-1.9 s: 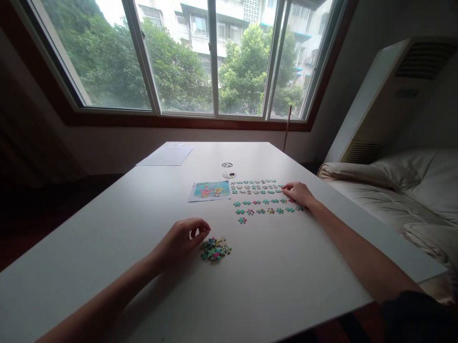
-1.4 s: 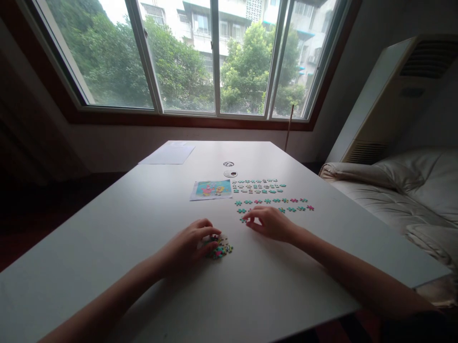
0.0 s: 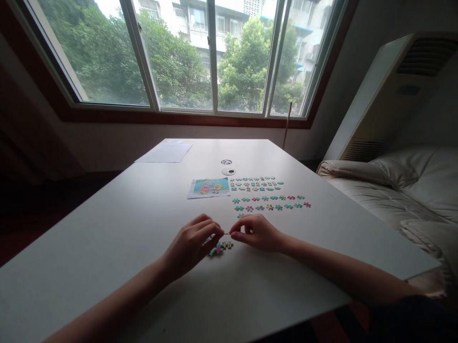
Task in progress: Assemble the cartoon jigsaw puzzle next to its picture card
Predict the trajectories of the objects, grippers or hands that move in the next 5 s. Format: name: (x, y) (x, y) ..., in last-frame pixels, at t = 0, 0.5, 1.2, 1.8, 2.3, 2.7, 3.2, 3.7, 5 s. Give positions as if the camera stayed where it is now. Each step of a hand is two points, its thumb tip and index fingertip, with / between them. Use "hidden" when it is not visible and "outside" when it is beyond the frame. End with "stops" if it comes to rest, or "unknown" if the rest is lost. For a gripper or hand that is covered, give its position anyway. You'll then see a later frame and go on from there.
green puzzle piece: (227, 233) (237, 215) (254, 197) (253, 216) stops
yellow multicolored puzzle piece: hidden hidden hidden (229, 245) (229, 245) (228, 246) (229, 240) (227, 233) (260, 207)
left hand: (222, 235)/(223, 237) (217, 232)/(221, 224) (208, 227)/(212, 228) (209, 230)/(212, 232) (212, 234)/(214, 238) (216, 238)/(218, 243) (222, 243)/(225, 245) (223, 235)/(221, 242) (210, 228)/(210, 234)
right hand: (232, 237)/(230, 236) (243, 216)/(243, 218) (262, 198)/(259, 198) (259, 215)/(257, 216) (243, 237)/(237, 236) (234, 245)/(231, 245) (238, 243)/(236, 241) (236, 234)/(235, 232) (264, 207)/(264, 209)

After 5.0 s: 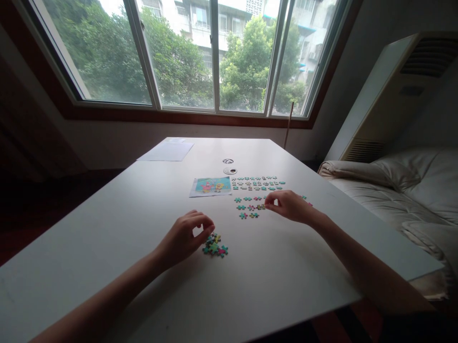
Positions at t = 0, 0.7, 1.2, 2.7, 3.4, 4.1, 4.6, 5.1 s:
yellow multicolored puzzle piece: (263, 206) (267, 215) hidden hidden (267, 215) stops
teal and pink puzzle piece: (223, 251) (223, 251) (225, 248) (232, 228) (253, 203) (274, 209) (277, 215) (278, 215)
green edge puzzle piece: hidden hidden hidden hidden hidden hidden (212, 243) (219, 236)
left hand: (213, 226)/(213, 232) (219, 246)/(223, 242) (224, 253)/(229, 250) (231, 229)/(226, 231) (216, 245)/(220, 244) (211, 252)/(220, 248) (210, 252)/(216, 249) (218, 239)/(220, 236)
right hand: (267, 206)/(267, 208) (270, 213)/(269, 215) (253, 236)/(251, 239) (236, 233)/(237, 229) (260, 205)/(258, 204) (277, 210)/(280, 211) (281, 216)/(283, 217) (256, 226)/(255, 228)

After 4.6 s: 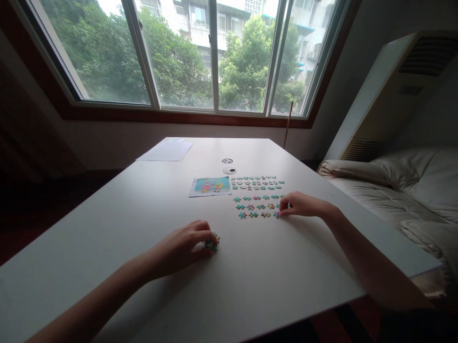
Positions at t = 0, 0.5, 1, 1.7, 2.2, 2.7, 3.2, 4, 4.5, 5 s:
green edge puzzle piece: (211, 243) (220, 235) (231, 230) (227, 224) (230, 226) (238, 214) (256, 194) (281, 174) (287, 187) (286, 187)
left hand: (210, 252)/(216, 249) (218, 238)/(220, 235) (229, 233)/(225, 234) (227, 225)/(225, 223) (231, 228)/(223, 229) (224, 224)/(221, 222) (213, 225)/(212, 228) (212, 227)/(211, 232) stops
right hand: (281, 215)/(282, 216) (256, 225)/(254, 227) (234, 239)/(234, 237) (234, 234)/(236, 233) (235, 232)/(235, 230) (246, 215)/(243, 217) (262, 196)/(260, 197) (285, 176)/(284, 176) (290, 186)/(289, 186) (284, 185)/(282, 185)

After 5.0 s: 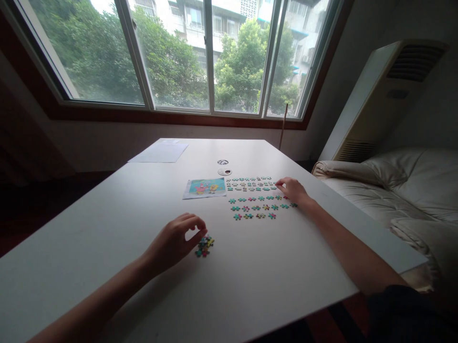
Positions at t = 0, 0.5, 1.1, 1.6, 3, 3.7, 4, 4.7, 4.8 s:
teal patterned puzzle piece: hidden hidden hidden (205, 239) (219, 235) (243, 201) (252, 200) (280, 216) (281, 215)
left hand: (204, 230)/(203, 235) (206, 229)/(204, 234) (206, 229)/(205, 234) (205, 240)/(212, 235) (221, 236)/(222, 234) (193, 235)/(198, 237) (191, 237)/(196, 241) (191, 235)/(200, 236) (191, 234)/(206, 232)
right hand: (278, 186)/(276, 186) (271, 188)/(269, 188) (263, 192)/(259, 192) (256, 198)/(253, 199) (225, 236)/(224, 237) (251, 204)/(249, 204) (259, 200)/(258, 202) (285, 214)/(286, 216) (284, 213)/(286, 215)

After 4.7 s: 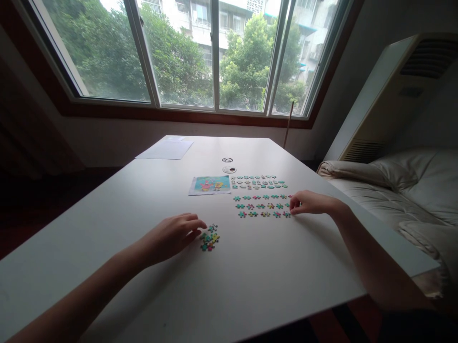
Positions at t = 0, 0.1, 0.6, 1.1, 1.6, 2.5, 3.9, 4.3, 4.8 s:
blue-green puzzle piece: (213, 228) (213, 228) (205, 221) (208, 223) (228, 234) (258, 193) (299, 214) stops
teal-green edge puzzle piece: hidden hidden hidden hidden hidden (206, 239) (205, 235) (225, 225) (229, 225)
left hand: (199, 231)/(207, 232) (199, 229)/(213, 228) (205, 221)/(207, 217) (207, 223)/(210, 222) (228, 235)/(227, 228) (203, 235)/(207, 237) (200, 235)/(197, 237) (224, 227)/(221, 228) (231, 230)/(224, 230)
right hand: (292, 213)/(292, 215) (290, 212)/(292, 214) (257, 226)/(256, 228) (244, 229)/(243, 232) (234, 236)/(234, 236) (266, 196)/(264, 196) (303, 212)/(304, 213) (258, 211)/(256, 210) (231, 236)/(230, 225)

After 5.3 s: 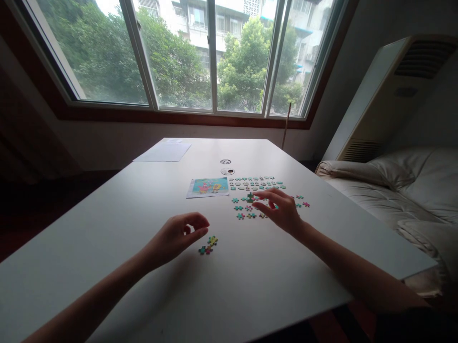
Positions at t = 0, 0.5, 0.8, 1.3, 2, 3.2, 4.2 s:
teal-green edge puzzle piece: (250, 197) (257, 192) (258, 192) (279, 174) (278, 177) stops
yellow-green puzzle piece: (213, 241) (213, 241) (214, 241) (201, 229) (202, 228) (235, 239) (272, 191)
left hand: (210, 229)/(209, 230) (202, 249)/(211, 240) (203, 249)/(214, 243) (196, 231)/(200, 232) (199, 227)/(205, 228) (233, 237)/(234, 233) (203, 249)/(211, 247)
right hand: (254, 205)/(253, 197) (261, 200)/(260, 191) (261, 200)/(259, 191) (280, 176)/(279, 174) (279, 179)/(278, 178) (240, 241)/(241, 240) (279, 195)/(277, 194)

